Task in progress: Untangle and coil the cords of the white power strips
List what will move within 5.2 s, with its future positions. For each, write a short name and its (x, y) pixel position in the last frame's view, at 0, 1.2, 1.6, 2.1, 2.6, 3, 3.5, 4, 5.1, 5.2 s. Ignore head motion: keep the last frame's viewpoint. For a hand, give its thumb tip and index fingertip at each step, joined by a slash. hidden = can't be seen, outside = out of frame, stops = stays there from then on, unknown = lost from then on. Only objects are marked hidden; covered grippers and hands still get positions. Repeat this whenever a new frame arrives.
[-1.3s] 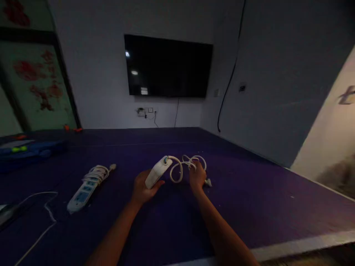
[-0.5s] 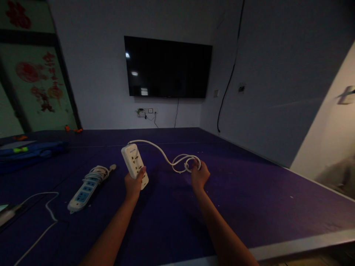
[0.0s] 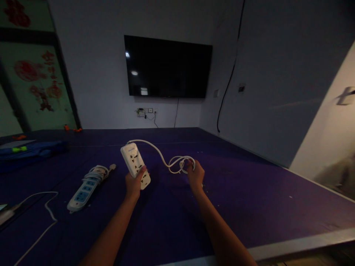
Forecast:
white power strip with cord: (135, 164) (141, 167) (139, 168) (140, 167) (140, 168) (140, 169) (129, 184) (128, 188) (130, 189) (125, 188)
right hand: (190, 163)/(188, 160) (189, 167)/(186, 161) (189, 166)/(186, 161) (189, 166)/(187, 161) (189, 166)/(187, 161) (188, 167)/(185, 161) (185, 168)/(182, 163) (185, 170)/(181, 164) (182, 171)/(179, 166) (181, 170)/(178, 164)

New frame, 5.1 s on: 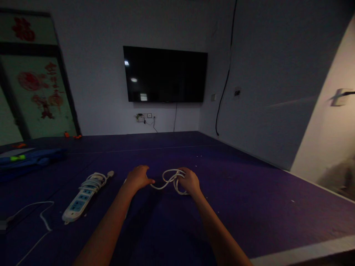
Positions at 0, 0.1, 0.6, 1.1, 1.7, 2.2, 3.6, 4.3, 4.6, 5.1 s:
white power strip with cord: (126, 197) (121, 196) (121, 197) (111, 193) (103, 208) (103, 208) (117, 196) (109, 205) (101, 210) (109, 204)
left hand: (154, 182)/(150, 171) (164, 185)/(161, 175) (163, 154)/(160, 160) (113, 149)/(112, 151) (129, 148)/(128, 148) (131, 150)/(130, 150) (136, 152)/(135, 151) (146, 148)/(147, 145) (148, 147)/(149, 149) (148, 158)/(148, 151)
right hand: (179, 177)/(176, 171) (179, 176)/(176, 170) (176, 148)/(175, 143) (214, 147)/(214, 146) (211, 163)/(213, 162) (207, 168)/(206, 167) (168, 143)/(167, 151) (161, 140)/(162, 150) (160, 141)/(161, 150) (169, 136)/(168, 145)

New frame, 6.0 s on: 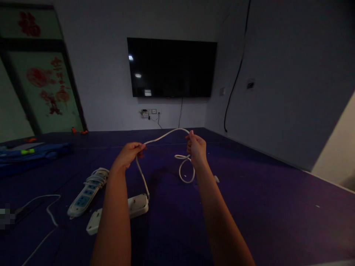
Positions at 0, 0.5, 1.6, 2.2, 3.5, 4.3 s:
left hand: (147, 147)/(146, 149) (144, 144)/(144, 148) (142, 138)/(141, 141) (142, 139)/(142, 141) (146, 144)/(147, 146) (148, 146)/(148, 148)
right hand: (190, 129)/(188, 139) (187, 131)/(186, 142) (190, 129)/(190, 140) (191, 129)/(190, 140) (186, 134)/(179, 137) (185, 136)/(176, 135)

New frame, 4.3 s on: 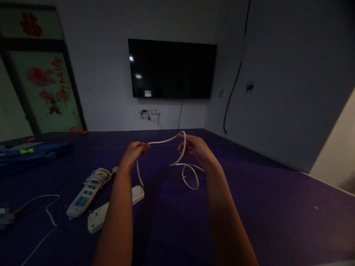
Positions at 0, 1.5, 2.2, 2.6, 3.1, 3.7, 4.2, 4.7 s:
left hand: (149, 147)/(148, 148) (146, 146)/(146, 148) (162, 162)/(160, 157) (157, 153)/(154, 152) (145, 146)/(142, 146) (141, 145)/(136, 147) (150, 141)/(146, 149) (156, 146)/(157, 146)
right hand: (185, 137)/(176, 136) (167, 146)/(163, 142) (158, 143)/(161, 149) (167, 158)/(169, 151) (176, 184)/(171, 167) (186, 150)/(184, 149) (181, 136)/(177, 129) (158, 147)/(148, 145)

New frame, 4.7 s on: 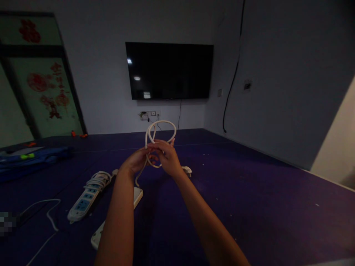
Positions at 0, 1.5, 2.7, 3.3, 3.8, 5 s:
white power strip with cord: (118, 215) (119, 216) (120, 216) (120, 217) (117, 218) (124, 223)
left hand: (154, 148)/(156, 148) (158, 149)/(153, 152) (156, 147)/(155, 150) (168, 163)/(167, 157) (166, 146)/(162, 153) (154, 139)/(156, 139)
right hand: (157, 149)/(147, 147) (155, 145)/(152, 147) (158, 153)/(154, 153) (161, 159)/(162, 154) (164, 155)/(162, 155) (165, 141)/(162, 142)

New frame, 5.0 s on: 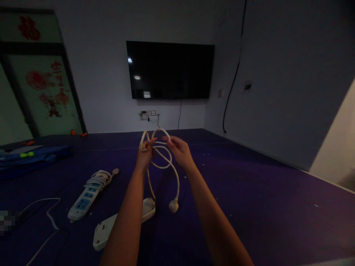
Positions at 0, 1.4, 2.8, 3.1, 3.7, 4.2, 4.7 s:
white power strip with cord: (125, 222) (125, 220) (126, 218) (124, 214) (124, 209) (124, 206) (127, 204)
left hand: (155, 138)/(157, 139) (159, 150)/(156, 142) (167, 154)/(162, 147) (165, 148)/(165, 151) (158, 143)/(157, 155) (152, 138)/(150, 154) (146, 136)/(146, 153)
right hand: (167, 141)/(163, 142) (160, 157)/(165, 152) unknown

